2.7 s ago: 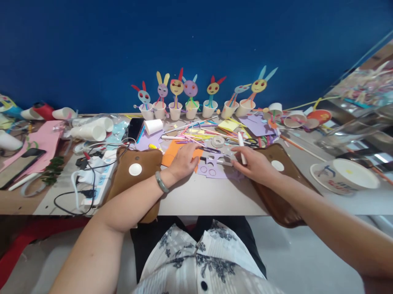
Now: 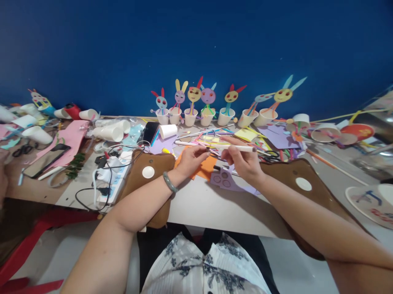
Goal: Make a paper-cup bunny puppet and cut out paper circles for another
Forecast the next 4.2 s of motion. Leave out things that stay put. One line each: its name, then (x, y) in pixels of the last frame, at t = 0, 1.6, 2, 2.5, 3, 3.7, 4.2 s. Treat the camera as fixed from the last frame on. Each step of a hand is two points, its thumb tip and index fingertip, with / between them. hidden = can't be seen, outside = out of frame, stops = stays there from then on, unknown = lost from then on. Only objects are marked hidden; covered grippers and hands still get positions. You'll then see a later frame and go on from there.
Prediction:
black-handled scissors: hidden hidden hidden (266, 158) (265, 156) (299, 114) (227, 159)
purple paper with drawn circles: (228, 180) (228, 180) (228, 180) (228, 180) (232, 178) (214, 144) (208, 134)
left hand: (212, 153)/(209, 152) (215, 162)/(213, 162) (203, 159)/(209, 155) (218, 179)/(213, 174) (214, 176)/(214, 176) (209, 149)/(200, 149) (202, 140)/(193, 143)
right hand: (227, 145)/(219, 146) (225, 148)/(227, 157) (246, 152)/(241, 143) (271, 151)/(271, 153) (268, 159)/(269, 153) (294, 128)/(299, 120) (216, 166)/(222, 167)

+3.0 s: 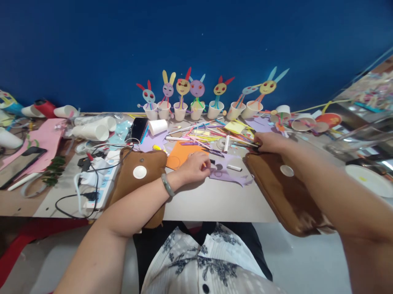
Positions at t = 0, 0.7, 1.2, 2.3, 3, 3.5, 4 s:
black-handled scissors: (253, 147) (285, 105) (220, 152) (232, 148) (230, 153) (218, 160) (218, 159)
purple paper with drawn circles: (224, 171) (207, 137) (199, 125) (212, 134) (211, 138) (197, 132) (204, 138)
left hand: (207, 170)/(207, 170) (201, 143)/(192, 143) (194, 135)/(185, 138) (208, 145)/(196, 147) (212, 149)/(200, 152) (203, 140)/(191, 145) (210, 147)/(192, 150)
right hand: (256, 149)/(256, 143) (281, 118)/(284, 110) (209, 160)/(214, 160) (217, 152)/(222, 152) (217, 158)/(221, 157) (210, 169)/(219, 170) (211, 166)/(220, 170)

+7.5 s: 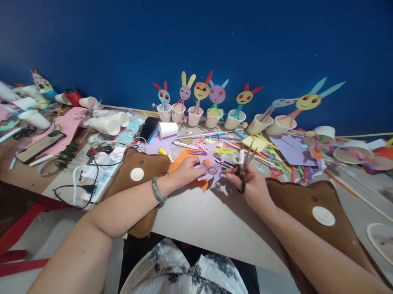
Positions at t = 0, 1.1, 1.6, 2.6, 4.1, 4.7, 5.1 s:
black-handled scissors: (243, 169) (228, 181) (226, 180) (224, 180) (221, 174) (348, 189) hidden
purple paper with drawn circles: hidden (199, 151) (205, 162) (203, 162) (194, 153) (194, 154) (197, 157)
purple paper offcut: hidden (215, 178) (215, 178) (215, 178) (210, 184) (290, 185) outside
right hand: (223, 174)/(233, 172) (215, 190)/(231, 187) (214, 191)/(229, 189) (212, 190)/(229, 191) (215, 183)/(221, 174) (292, 186)/(323, 184) outside

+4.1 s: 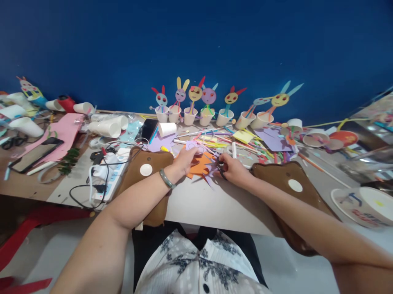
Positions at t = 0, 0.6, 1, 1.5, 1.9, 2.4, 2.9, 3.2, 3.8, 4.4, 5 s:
black-handled scissors: (219, 164) (313, 159) outside outside outside (239, 145) (233, 152) (229, 156) (225, 158) (221, 170) (219, 157)
purple paper with drawn circles: (195, 148) (196, 148) (199, 150) (202, 152) (207, 153) (213, 155) (214, 158) (212, 165) (200, 146) (212, 158) (205, 149)
purple paper offcut: (212, 172) (276, 160) outside outside hidden hidden hidden hidden hidden hidden hidden
left hand: (202, 150)/(199, 150) (205, 152)/(199, 151) (209, 156)/(201, 153) (209, 158)/(204, 154) (215, 159)/(211, 156) (212, 159)/(208, 158) (221, 158)/(212, 159) (223, 160)/(208, 163) (204, 138)/(199, 143) (218, 151)/(211, 158) (210, 142)/(204, 147)
right hand: (215, 172)/(219, 164) (277, 163)/(297, 159) outside outside outside (222, 152)/(230, 150) (214, 157)/(221, 155) (212, 164)/(219, 160) (213, 161)/(217, 165) (214, 180)/(208, 180) (212, 166)/(217, 167)

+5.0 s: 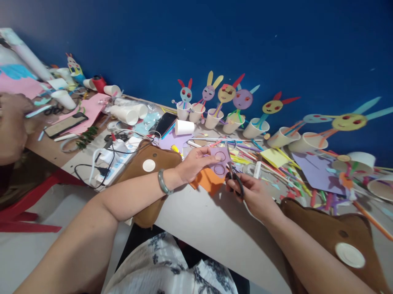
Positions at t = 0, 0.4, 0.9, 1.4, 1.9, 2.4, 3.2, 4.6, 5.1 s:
purple paper with drawn circles: (219, 162) (212, 152) (216, 160) (216, 163) (216, 163) (216, 163) (216, 162) (214, 161) (212, 161)
left hand: (227, 156)/(219, 159) (218, 145)/(212, 151) (224, 152)/(217, 158) (225, 156)/(214, 160) stops

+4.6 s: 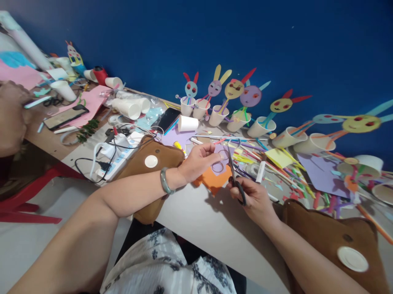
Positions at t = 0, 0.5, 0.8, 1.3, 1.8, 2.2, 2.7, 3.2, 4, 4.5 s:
left hand: (230, 155)/(221, 156) (230, 154)/(219, 157) (230, 153)/(219, 156) (231, 153)/(219, 156) (231, 152)/(220, 156) (228, 152)/(217, 154) (232, 162)/(221, 163) (231, 163)/(220, 164) (241, 164)/(225, 166) (235, 162)/(225, 166)

